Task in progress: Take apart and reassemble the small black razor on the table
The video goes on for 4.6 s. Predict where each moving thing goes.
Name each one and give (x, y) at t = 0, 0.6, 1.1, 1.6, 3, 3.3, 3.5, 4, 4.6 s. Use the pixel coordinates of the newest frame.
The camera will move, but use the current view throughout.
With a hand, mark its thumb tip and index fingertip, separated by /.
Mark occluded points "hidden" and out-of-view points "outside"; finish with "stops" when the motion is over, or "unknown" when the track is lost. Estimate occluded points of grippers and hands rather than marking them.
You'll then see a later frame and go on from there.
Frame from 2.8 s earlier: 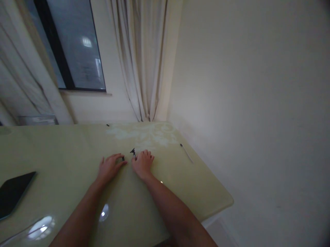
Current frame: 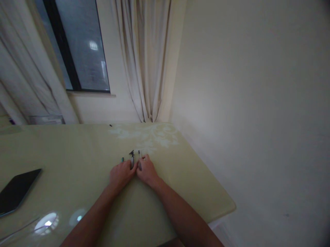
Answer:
black and silver razor handle: (133, 158) (129, 163) (124, 160) (145, 154) (177, 146) (178, 147) (176, 147) (159, 157) (154, 160)
white toothbrush with dark bristles: (140, 158) (133, 158) stops
small razor blade cartridge: (123, 160) (115, 159) (116, 162) stops
small razor blade cartridge: (131, 152) (129, 153) (123, 154) (145, 146) (169, 154) (170, 154) (171, 154) stops
left hand: (136, 162)/(130, 170) (117, 159)/(117, 158) (126, 164)/(123, 167) (143, 161)/(143, 163) (169, 159)/(169, 155) unknown
right hand: (138, 167)/(136, 163) (129, 172)/(128, 167) (132, 172)/(130, 168) (142, 151)/(139, 156) (180, 137)/(173, 143) (184, 138)/(175, 143) (180, 138)/(173, 143) (157, 146)/(153, 153) (151, 151)/(145, 157)

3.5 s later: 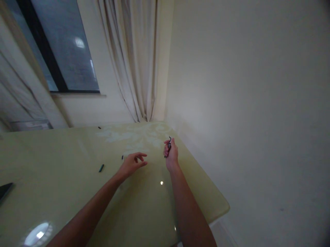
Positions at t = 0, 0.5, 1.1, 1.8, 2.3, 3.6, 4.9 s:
black and silver razor handle: (169, 147) (151, 158) (145, 161) (140, 161) (139, 164) (140, 163) (140, 160)
small razor blade cartridge: (102, 168) (103, 166) (102, 168) (121, 167) (123, 168) (122, 170) (126, 168)
left hand: (146, 161)/(146, 156) (108, 167)/(109, 164) (108, 167)/(111, 167) (127, 161)/(129, 160) (131, 171)/(133, 160) (133, 170)/(132, 162) (132, 171)/(135, 160)
right hand: (172, 137)/(165, 143) (148, 147)/(145, 154) (142, 152)/(137, 159) (128, 165)/(131, 164) (131, 164)/(132, 164) (130, 168)/(133, 164) (130, 167)/(132, 162)

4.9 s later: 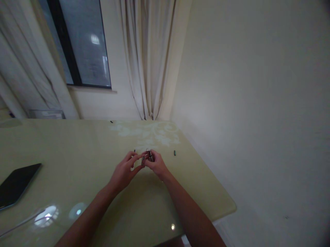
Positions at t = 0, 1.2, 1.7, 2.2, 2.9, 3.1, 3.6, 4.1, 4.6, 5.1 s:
black and silver razor handle: (151, 156) (142, 158) (142, 160) (143, 160) (145, 158) (147, 156) (182, 153) (182, 151) (186, 155) (186, 155)
white toothbrush with dark bristles: (135, 152) (135, 152) (135, 152) (135, 152) (135, 152) (135, 152) (134, 161) (138, 164) (165, 150) (183, 145)
small razor blade cartridge: (143, 161) (137, 156) (138, 158) (138, 160) (138, 159) (141, 155) (179, 144) (180, 147) stops
left hand: (143, 165)/(145, 155) (138, 160)/(140, 151) (140, 163)/(140, 153) (141, 165)/(142, 156) (141, 162)/(142, 154) (139, 160)/(140, 152) (135, 165)/(130, 171) (139, 166)/(135, 173) (165, 157)/(162, 161) (172, 155)/(171, 152)
right hand: (142, 162)/(143, 157) (145, 156)/(144, 166) (144, 158)/(146, 168) (143, 161)/(144, 169) (141, 160)/(139, 164) (144, 157)/(144, 158) (180, 147)/(180, 150) (182, 150)/(183, 152) (167, 145)/(165, 152) (181, 142)/(178, 147)

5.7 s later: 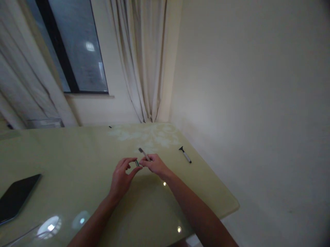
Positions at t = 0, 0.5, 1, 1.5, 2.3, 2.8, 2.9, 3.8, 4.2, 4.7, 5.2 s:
white toothbrush with dark bristles: (147, 158) (153, 158) (151, 161) (152, 160) (148, 163) (145, 168) (147, 165) (146, 164) (146, 166) (146, 164) (148, 163)
small razor blade cartridge: (137, 163) (145, 168) (146, 171) (144, 169) (137, 166) (135, 165) (136, 165) stops
left hand: (141, 167)/(137, 160) (145, 170)/(144, 168) (146, 172)/(145, 163) (143, 171)/(143, 163) (137, 169)/(136, 162) (136, 168)/(134, 161) (136, 169)/(134, 162) (137, 170)/(136, 162) stops
right hand: (140, 163)/(141, 166) (146, 163)/(149, 165) (142, 166)/(142, 167) (143, 165)/(143, 162) (145, 163)/(145, 170) (144, 165)/(145, 171) (144, 164)/(145, 171) (145, 163)/(145, 168) (144, 163)/(144, 167) (144, 162)/(144, 167) (145, 161)/(145, 163)

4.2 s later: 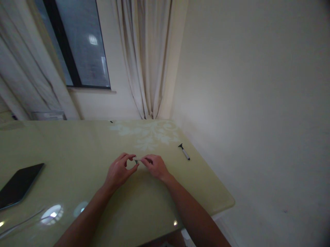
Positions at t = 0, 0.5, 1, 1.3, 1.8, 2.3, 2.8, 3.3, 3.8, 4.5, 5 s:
white toothbrush with dark bristles: (145, 161) (145, 158) (147, 157) (151, 154) (148, 156) (147, 160) (147, 160) (149, 157) (149, 158) (148, 159) (151, 156)
right hand: (143, 157)/(143, 161) (143, 157)/(144, 161) (144, 155)/(145, 158) (147, 154)/(146, 156) (145, 156)/(145, 159) (145, 157)/(145, 160) (146, 158)/(145, 161) (146, 157)/(146, 160) (146, 158)/(147, 160) stops

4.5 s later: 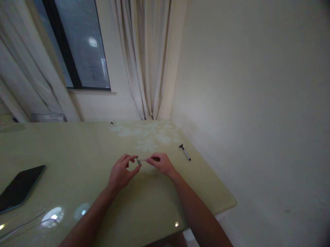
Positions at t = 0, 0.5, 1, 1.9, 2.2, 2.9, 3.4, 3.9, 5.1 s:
white toothbrush with dark bristles: (148, 160) (152, 156) (149, 156) (151, 157) (152, 156) (151, 156) (190, 148) (183, 149) (187, 151)
small razor blade cartridge: (139, 161) (139, 160) (138, 160) (140, 160) (139, 160) (139, 160) (155, 168) (171, 153) (171, 152)
left hand: (139, 164)/(137, 157) (140, 165)/(137, 157) (139, 164)/(138, 157) (140, 164)/(139, 157) (140, 164)/(139, 157) (139, 164)/(137, 157) (154, 170)/(154, 164) (172, 155)/(170, 150) (173, 155)/(170, 151)
right hand: (147, 158)/(149, 162) (148, 156)/(151, 161) (147, 157)/(151, 161) (148, 157)/(152, 162) (148, 156)/(152, 160) (150, 155)/(155, 160) (185, 148)/(188, 148) (180, 152)/(181, 153) (189, 152)/(188, 153)

